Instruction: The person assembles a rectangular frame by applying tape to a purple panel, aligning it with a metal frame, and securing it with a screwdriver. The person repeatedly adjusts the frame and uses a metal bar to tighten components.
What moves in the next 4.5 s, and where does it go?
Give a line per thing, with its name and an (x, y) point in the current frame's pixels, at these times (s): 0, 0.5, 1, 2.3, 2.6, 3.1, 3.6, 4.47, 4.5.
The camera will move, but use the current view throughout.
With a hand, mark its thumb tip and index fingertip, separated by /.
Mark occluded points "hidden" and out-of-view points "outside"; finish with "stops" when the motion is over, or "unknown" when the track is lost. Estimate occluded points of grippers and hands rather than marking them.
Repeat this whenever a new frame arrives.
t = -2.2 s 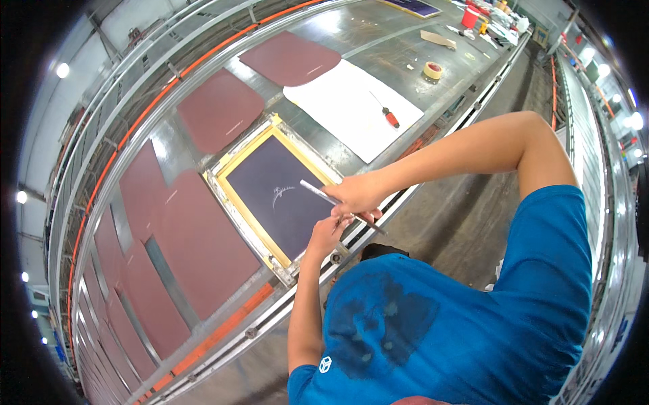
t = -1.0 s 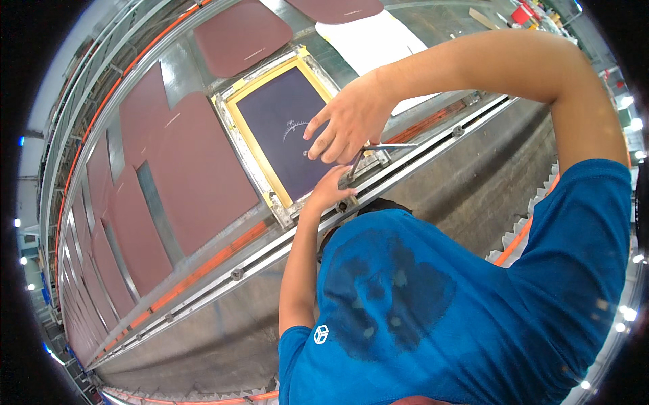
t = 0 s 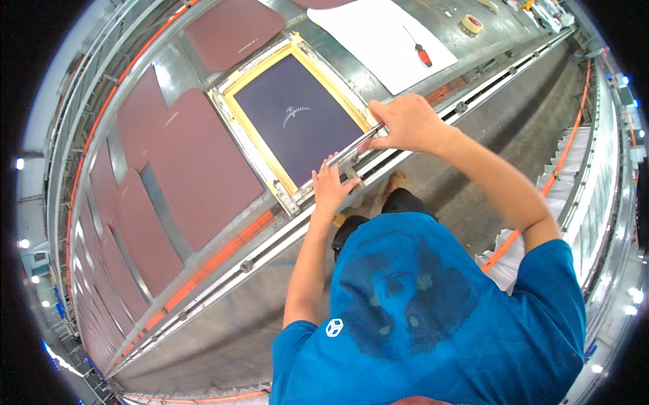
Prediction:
metal T-handle wrench: (355, 150) (349, 152) (341, 184) (538, 155) (522, 181) (489, 240) (392, 256) (240, 235) (240, 236)
translucent plastic slotted bracket: hidden hidden hidden hidden hidden (480, 1) (423, 22) hidden hidden
left hand: (359, 180)/(336, 156) (355, 161)/(351, 163) (354, 145)/(349, 142) (524, 150)/(518, 151) (519, 172)/(518, 170) (493, 225)/(496, 221) (417, 246)/(408, 243) (257, 248)/(257, 250) (257, 247)/(256, 249)
right hand: (364, 143)/(384, 121) (369, 150)/(362, 132) (447, 122)/(426, 102) (472, 12)/(473, 18) (473, 8)/(477, 12) (490, 1)/outside (419, 5)/(410, 3) (359, 113)/(360, 109) (360, 113)/(360, 109)

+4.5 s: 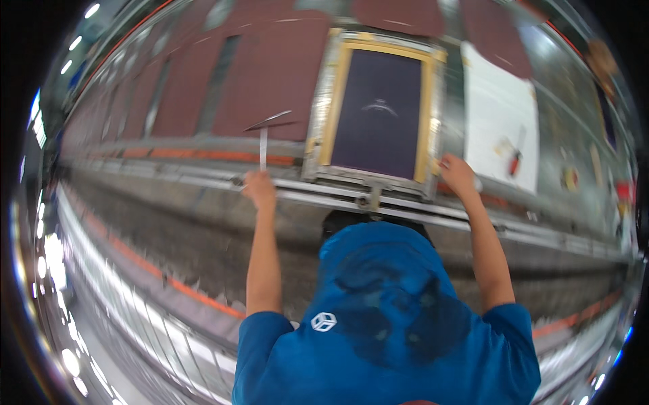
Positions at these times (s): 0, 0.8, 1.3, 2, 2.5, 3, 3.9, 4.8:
metal printing frame with purple screen: (378, 113) (378, 113) (378, 113) (378, 113) (378, 113) (378, 113) (378, 113) (388, 124)
translucent plastic slotted bracket: hidden (473, 179) (471, 188) (446, 286) (447, 239) (436, 223) (443, 201) (460, 189)
small piece of yellow tape: (436, 167) (433, 169) (435, 189) (434, 262) stops
left hand: (267, 172)/(265, 172) (370, 186)/(376, 169) (405, 212)/(418, 183) (402, 205)/(414, 182) (401, 196)/(413, 181) (404, 196)/(417, 180) (406, 197)/(420, 180) (417, 196)/(429, 179)
right hand: (442, 164)/(445, 161) (435, 169)/(437, 163) (436, 194)/(442, 192) (424, 263)/(425, 270) (454, 226)/(451, 215) (441, 210)/(440, 201) (449, 183)/(450, 172) (480, 211)/(486, 192)

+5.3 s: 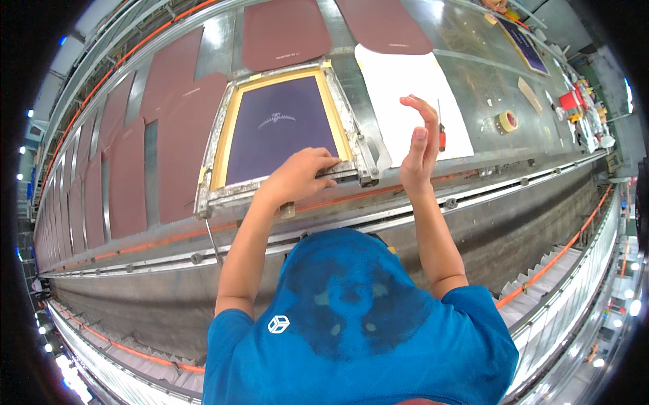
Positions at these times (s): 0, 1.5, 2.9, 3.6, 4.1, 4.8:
metal printing frame with purple screen: (279, 130) (262, 114) (264, 100) (266, 101) (266, 113) (271, 113)
translucent plastic slotted bracket: (369, 152) (372, 121) (361, 79) (356, 96) (364, 110) (363, 110)
left hand: (332, 186)/(338, 162) (318, 161)/(328, 136) (293, 112)/(309, 89) (293, 147)/(311, 123) (308, 159)/(321, 135) (306, 167)/(322, 142)
right hand: (409, 126)/(399, 104) (371, 138)/(374, 132) (371, 29)/(362, 27) (410, 38)/(403, 36) (381, 70)/(385, 57) (371, 65)/(376, 57)

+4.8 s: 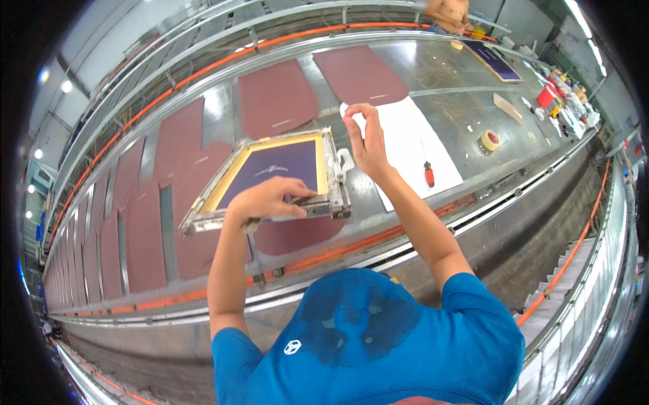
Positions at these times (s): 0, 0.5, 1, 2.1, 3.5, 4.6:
metal T-handle wrench: (220, 277) (220, 277) (220, 277) (197, 283) (219, 272) (219, 271)
metal printing frame with purple screen: (272, 176) (275, 172) (270, 174) (282, 174) (386, 178) (400, 159)
translucent plastic slotted bracket: (344, 164) (344, 164) (345, 164) (348, 129) (387, 86) (325, 76)
left hand: (304, 218)/(315, 196) (302, 218)/(314, 196) (311, 223)/(323, 201) (212, 275)/(204, 271) (227, 281)/(224, 282) (225, 283)/(223, 283)
right hand: (342, 125)/(345, 117) (361, 128)/(366, 121) (367, 205)/(343, 209) (368, 169)/(360, 169) (443, 75)/(460, 85) (351, 38)/(388, 40)

